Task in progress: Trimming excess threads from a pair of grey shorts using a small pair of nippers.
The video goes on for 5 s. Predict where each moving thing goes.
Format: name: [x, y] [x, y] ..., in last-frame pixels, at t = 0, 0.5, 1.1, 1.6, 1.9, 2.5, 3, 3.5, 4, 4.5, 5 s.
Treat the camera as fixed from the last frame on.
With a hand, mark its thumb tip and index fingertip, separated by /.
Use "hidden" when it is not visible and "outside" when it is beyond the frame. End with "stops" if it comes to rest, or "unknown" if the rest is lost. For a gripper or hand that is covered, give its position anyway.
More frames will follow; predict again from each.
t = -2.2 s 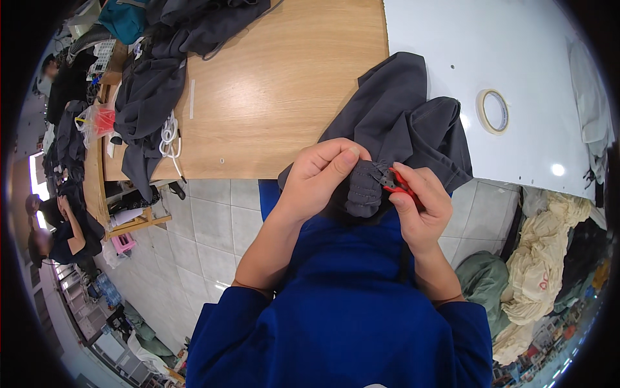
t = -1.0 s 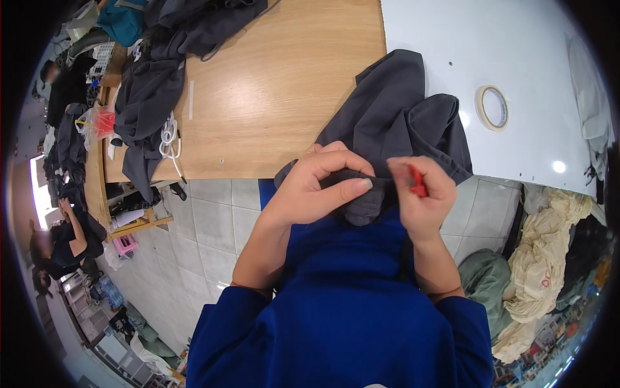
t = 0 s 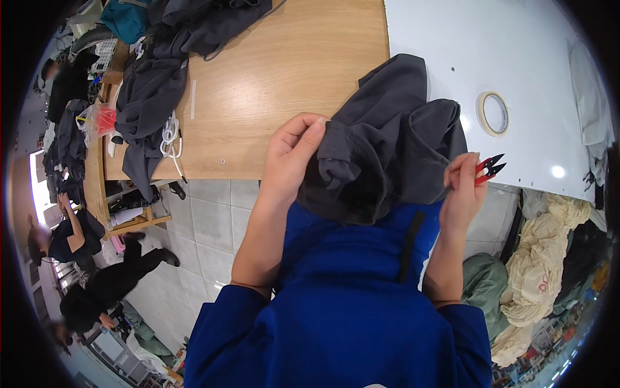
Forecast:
grey shorts: [386, 144] [380, 145] [421, 36] outside [349, 4] [336, 96] [337, 104] [338, 101] [341, 95] stops
red thread nippers: [486, 170] [384, 176] hidden hidden hidden [454, 121] [449, 119] [403, 150] [398, 107] [415, 101] [388, 129]
left hand: [319, 123]/[332, 125] [283, 102]/[299, 99] outside outside outside [253, 112]/[270, 101] [255, 106]/[278, 97] [300, 118]/[284, 89] [346, 131]/[333, 108] [342, 123]/[344, 119] [335, 120]/[332, 100]
right hand: [466, 157]/[454, 162] [372, 176]/[388, 177] unknown

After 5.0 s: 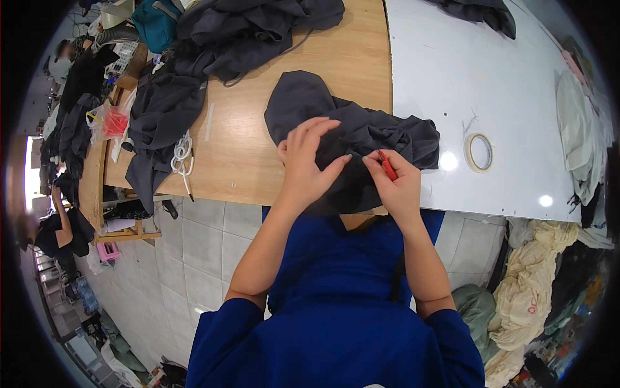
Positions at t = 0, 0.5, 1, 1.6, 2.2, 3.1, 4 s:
grey shorts: [351, 138] [357, 138] [355, 136] [345, 147] [341, 142] [333, 132] [332, 133]
red thread nippers: [387, 167] [399, 160] [376, 177] [416, 180] [375, 208] [336, 154] [338, 161]
left hand: [343, 157]/[342, 139] [350, 160]/[351, 156] [344, 152]/[340, 149] [231, 129]/[222, 121] [309, 203]/[307, 199] [289, 169]/[295, 176] [283, 195]/[283, 192]
right hand: [368, 161]/[372, 160] [398, 169]/[396, 160] [364, 179]/[373, 164] [400, 177]/[408, 162] [361, 216]/[366, 195] [322, 159]/[327, 149] [324, 166]/[327, 151]

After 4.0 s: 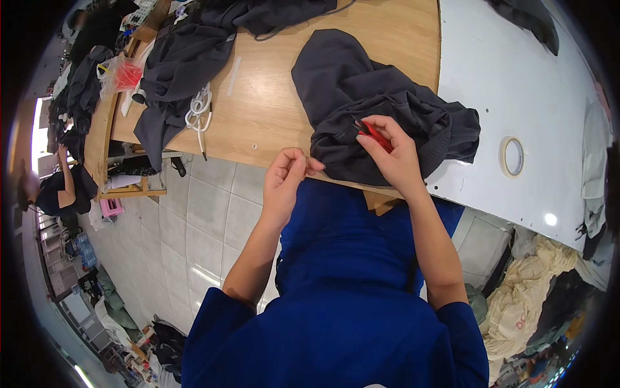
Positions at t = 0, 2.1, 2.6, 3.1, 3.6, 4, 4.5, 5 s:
grey shorts: [373, 105] [373, 113] [372, 115] [368, 109] [369, 112] [375, 110] [371, 90] [369, 83]
red thread nippers: [375, 136] [344, 167] [339, 164] [340, 162] [417, 157] [423, 170] [430, 126] [404, 103]
bundle of grey garments: [281, 12] [281, 12] [281, 12] [281, 12] [281, 12] [281, 12] [281, 12] outside
left hand: [310, 164]/[311, 161] [320, 165]/[317, 163] [320, 172]/[317, 169] [270, 150]/[266, 141] [362, 176]/[368, 168] [381, 171]/[384, 166] [370, 127]/[369, 123] outside/[250, 1]
right hand: [360, 138]/[364, 124] [348, 170]/[350, 153] [344, 169]/[345, 155] [347, 167]/[349, 154] [413, 162]/[414, 144] [415, 169]/[414, 153] [419, 122]/[424, 101] [399, 105]/[406, 84]

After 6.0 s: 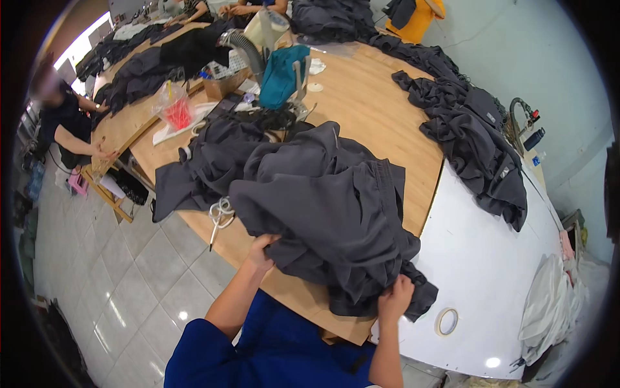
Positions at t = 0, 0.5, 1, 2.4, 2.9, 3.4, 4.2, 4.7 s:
grey shorts: [412, 291] [404, 286] [404, 286] [404, 286] [404, 286] [352, 313] [357, 259] [357, 259]
red thread nippers: hidden hidden hidden hidden [380, 303] [380, 303] [411, 350] [415, 353]
bundle of grey garments: [325, 213] [272, 255] [311, 207] [68, 128] [100, 118] hidden hidden hidden
left hand: [272, 235]/[284, 231] [251, 273]/[260, 259] [278, 212]/[283, 200] [73, 145]/[84, 144] [134, 204]/[136, 196] [312, 323]/[319, 314] [302, 281]/[305, 286] [348, 293]/[359, 303]
right hand: [392, 285]/[395, 273] [338, 234]/[350, 207] [274, 254]/[280, 226] [136, 72]/[152, 51] [398, 247]/[395, 230] [383, 313]/[388, 302] [398, 344]/[406, 346] [423, 347]/[410, 333]

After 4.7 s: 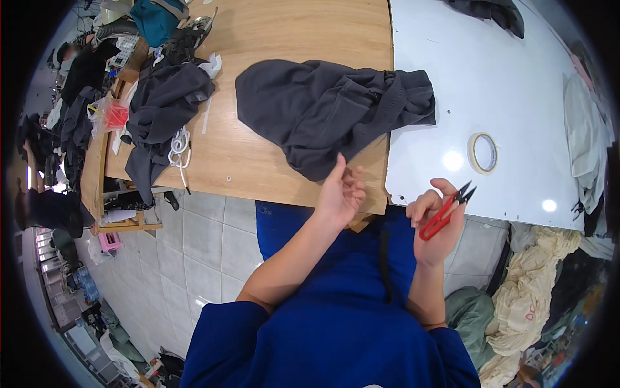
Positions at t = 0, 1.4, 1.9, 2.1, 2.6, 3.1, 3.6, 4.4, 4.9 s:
grey shorts: [331, 112] [335, 144] [327, 130] [327, 130] [324, 136] [324, 142] [323, 147] [318, 149] [327, 144]
red thread nippers: [446, 211] [353, 225] [411, 189] [409, 194] [388, 215] [400, 211] [379, 203] [378, 206] [393, 189]
left hand: [341, 157]/[362, 165] [310, 199]/[324, 193] [287, 184]/[311, 175] [324, 183]/[334, 172] [303, 178]/[322, 159] [328, 187]/[324, 161] [331, 191]/[329, 166] [335, 193]/[333, 168] [278, 243]/[278, 224]
right hand: [460, 198]/[434, 181] [345, 227]/[340, 211] [397, 179]/[387, 170] [393, 182]/[385, 173] [356, 211]/[367, 181] [387, 211]/[397, 185] [381, 205]/[383, 182] [372, 210]/[380, 184] [373, 192]/[373, 165]

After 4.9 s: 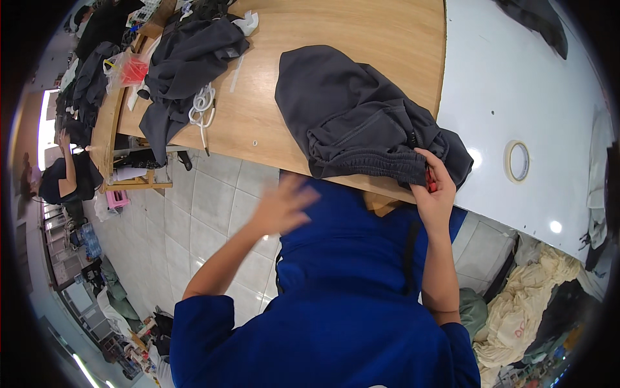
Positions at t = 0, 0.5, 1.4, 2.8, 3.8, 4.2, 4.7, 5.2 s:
grey shorts: [366, 121] [370, 125] [380, 128] stops
red thread nippers: [431, 180] [421, 192] [422, 221] [451, 224] [425, 205] [411, 224] [417, 244] [427, 218]
left hand: [295, 217]/[298, 197] [367, 196]/[388, 178] [378, 162]/[403, 179] [388, 178]/[401, 171] [388, 182]/[401, 175] [385, 180]/[398, 175] [373, 175]/[391, 166] [382, 183]/[393, 172]
right hand: [406, 178]/[411, 151] [398, 195]/[415, 158] [411, 198]/[419, 189] [428, 232]/[442, 206] [422, 206]/[432, 189] [391, 236]/[406, 199] [385, 235]/[398, 209] [407, 195]/[416, 187]

